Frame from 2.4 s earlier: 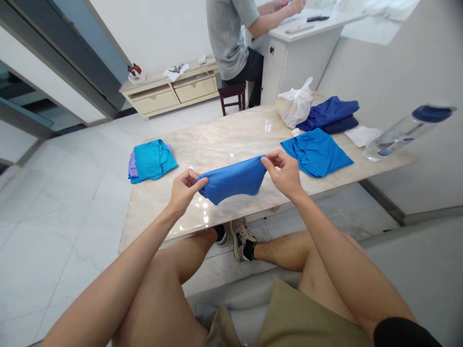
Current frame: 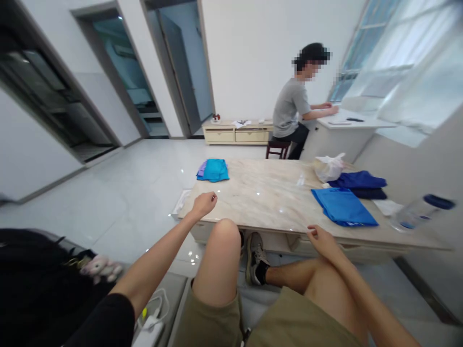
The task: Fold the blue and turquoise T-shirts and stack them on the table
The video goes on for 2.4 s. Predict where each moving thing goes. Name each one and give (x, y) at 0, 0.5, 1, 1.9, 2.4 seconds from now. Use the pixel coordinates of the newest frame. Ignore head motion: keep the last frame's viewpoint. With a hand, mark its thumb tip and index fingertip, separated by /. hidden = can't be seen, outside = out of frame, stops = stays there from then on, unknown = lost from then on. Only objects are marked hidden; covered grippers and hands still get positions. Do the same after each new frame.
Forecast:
turquoise T-shirt: (216, 170) (216, 170) (216, 168) (233, 160) (251, 118)
left hand: (214, 198)/(215, 200) (209, 190)/(209, 181) (217, 175)/(214, 172) (225, 81)/(218, 65) outside/(137, 16)
right hand: (308, 231)/(304, 228) (298, 242)/(295, 239) (304, 247)/(300, 236) (251, 197)/(255, 187) outside/(457, 49)

